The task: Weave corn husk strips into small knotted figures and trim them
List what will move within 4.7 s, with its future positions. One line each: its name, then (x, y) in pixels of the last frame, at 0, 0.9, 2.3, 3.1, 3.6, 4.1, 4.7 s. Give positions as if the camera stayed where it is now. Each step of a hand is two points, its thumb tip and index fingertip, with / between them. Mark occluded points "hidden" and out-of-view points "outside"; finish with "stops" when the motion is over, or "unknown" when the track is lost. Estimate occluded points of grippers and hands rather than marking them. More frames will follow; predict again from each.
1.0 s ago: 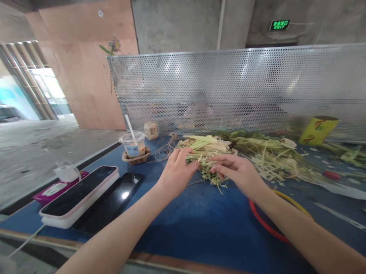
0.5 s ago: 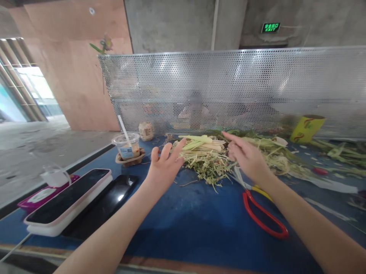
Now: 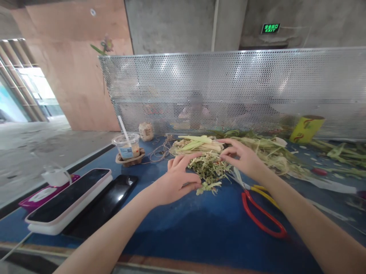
small knotted corn husk figure: (210, 177) (210, 173) (204, 173) (203, 174) (203, 168) (203, 166) (199, 168)
left hand: (198, 182)/(198, 190) (196, 170)/(195, 180) (195, 169)/(197, 172) (196, 166)/(197, 167) (197, 169)/(198, 168) (196, 164)/(199, 168) (196, 165)/(199, 170)
right hand: (222, 157)/(216, 142) (233, 150)/(228, 145) (207, 169)/(198, 166) (209, 169)/(200, 164) (208, 170)/(202, 160) (204, 172)/(201, 170) (206, 170)/(205, 171)

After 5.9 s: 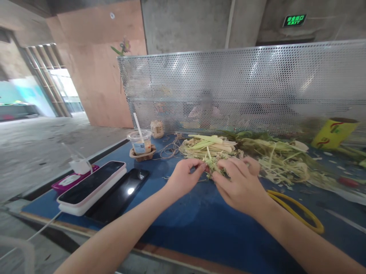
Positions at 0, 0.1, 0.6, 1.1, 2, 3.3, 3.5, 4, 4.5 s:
small knotted corn husk figure: (213, 167) (213, 168) (219, 172) (217, 175) (221, 172) (219, 174) (218, 174) (218, 176) (217, 177)
left hand: (206, 165)/(209, 173) (204, 164)/(208, 173) (207, 169)/(208, 173) (210, 172)/(211, 174) (210, 169)/(213, 171) (210, 170)/(215, 168) (209, 169)/(214, 168) (211, 169)/(214, 170) (213, 169)/(218, 164)
right hand: (219, 178)/(218, 180) (223, 181)/(224, 187) (235, 164)/(226, 164) (224, 170)/(211, 163) (240, 162)/(244, 174) (218, 169)/(218, 167) (217, 169)/(217, 165) (216, 173)/(216, 172) (217, 172)/(218, 171)

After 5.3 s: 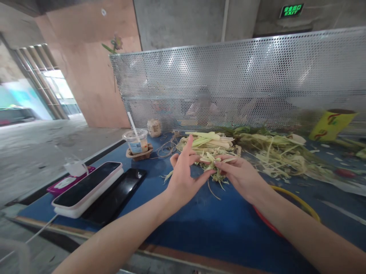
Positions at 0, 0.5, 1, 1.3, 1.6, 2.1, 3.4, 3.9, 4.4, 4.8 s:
small knotted corn husk figure: (214, 167) (216, 170) (216, 173) (215, 176) (214, 172) (212, 170) (215, 171) (213, 169) (214, 168) (211, 171)
left hand: (213, 170)/(192, 136) (211, 169)/(196, 138) (206, 171)/(218, 157) (204, 170)/(214, 165) (207, 167)/(211, 167) (207, 168)/(206, 177) (208, 170)/(207, 174) (201, 162)/(201, 167) (199, 162)/(200, 167) (204, 171)/(206, 176)
right hand: (214, 162)/(215, 161) (213, 165)/(215, 166) (213, 166)/(215, 169) (212, 167)/(216, 172) (211, 165)/(217, 173) (209, 170)/(212, 169) (212, 164)/(209, 165) (221, 183)/(225, 185) (217, 192)/(218, 198) (214, 169)/(221, 180)

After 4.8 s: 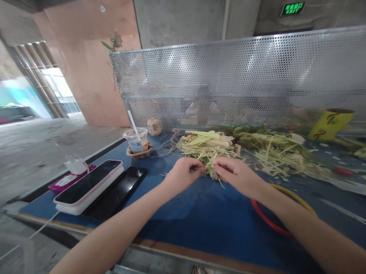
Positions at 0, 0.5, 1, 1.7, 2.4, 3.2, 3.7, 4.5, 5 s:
small knotted corn husk figure: (211, 169) (211, 168) (212, 168) (210, 165) (210, 165) (213, 171) (218, 173) stops
left hand: (204, 169)/(205, 174) (207, 165)/(208, 168) (207, 163)/(208, 167) (206, 166)/(204, 172) (207, 164)/(204, 171) (205, 168)/(204, 173) (208, 172)/(210, 176) (208, 165)/(212, 165) (209, 168)/(213, 169)
right hand: (214, 167)/(220, 178) (214, 171)/(219, 179) (217, 170)/(223, 176) (214, 172)/(219, 177) (212, 170)/(211, 175) (211, 170)/(217, 174) (215, 163)/(219, 166) stops

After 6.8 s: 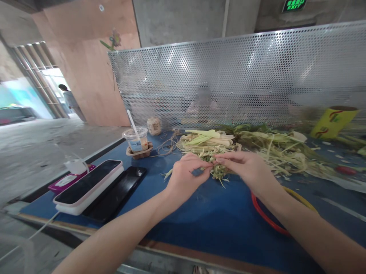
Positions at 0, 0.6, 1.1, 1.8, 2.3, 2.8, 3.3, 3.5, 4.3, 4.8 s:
small knotted corn husk figure: (218, 171) (217, 172) (225, 181) (226, 180) (223, 184) (228, 183) (226, 183) (228, 184) (230, 192) (231, 191)
left hand: (210, 168)/(216, 168) (209, 171)/(212, 171) (214, 173)/(217, 176) (212, 170)/(216, 172) (214, 172)/(216, 174) (214, 172)/(219, 174) (213, 172)/(218, 173) (216, 173)/(220, 175) (219, 179)/(222, 179) (215, 180)/(227, 178)
right hand: (218, 160)/(214, 157) (217, 170)/(206, 163) (224, 171)/(215, 171) (228, 168)/(220, 172) (230, 174)/(220, 176) (228, 168)/(217, 165) (230, 171)/(217, 156) (227, 170)/(220, 156) (231, 176)/(224, 174) (231, 172)/(217, 168)

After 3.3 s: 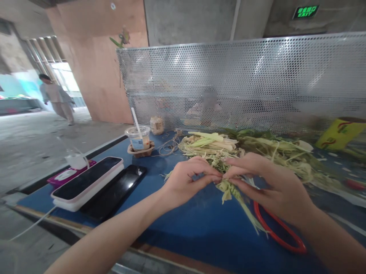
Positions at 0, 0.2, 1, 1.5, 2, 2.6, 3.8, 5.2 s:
small knotted corn husk figure: (231, 191) (233, 192) (234, 200) (235, 200) (235, 190) (235, 189) (240, 189) (240, 188)
left hand: (217, 178)/(222, 179) (220, 179)/(225, 181) (223, 186)/(226, 186) (219, 187)/(232, 186) (215, 180)/(227, 181) (218, 182)/(228, 182) (220, 184)/(235, 170) (219, 186)/(224, 189)
right hand: (235, 178)/(223, 162) (232, 177)/(226, 162) (236, 184)/(228, 181) (236, 179)/(222, 174) (236, 176)/(228, 177) (232, 177)/(225, 178) (234, 172)/(232, 175) (263, 144)/(262, 147)

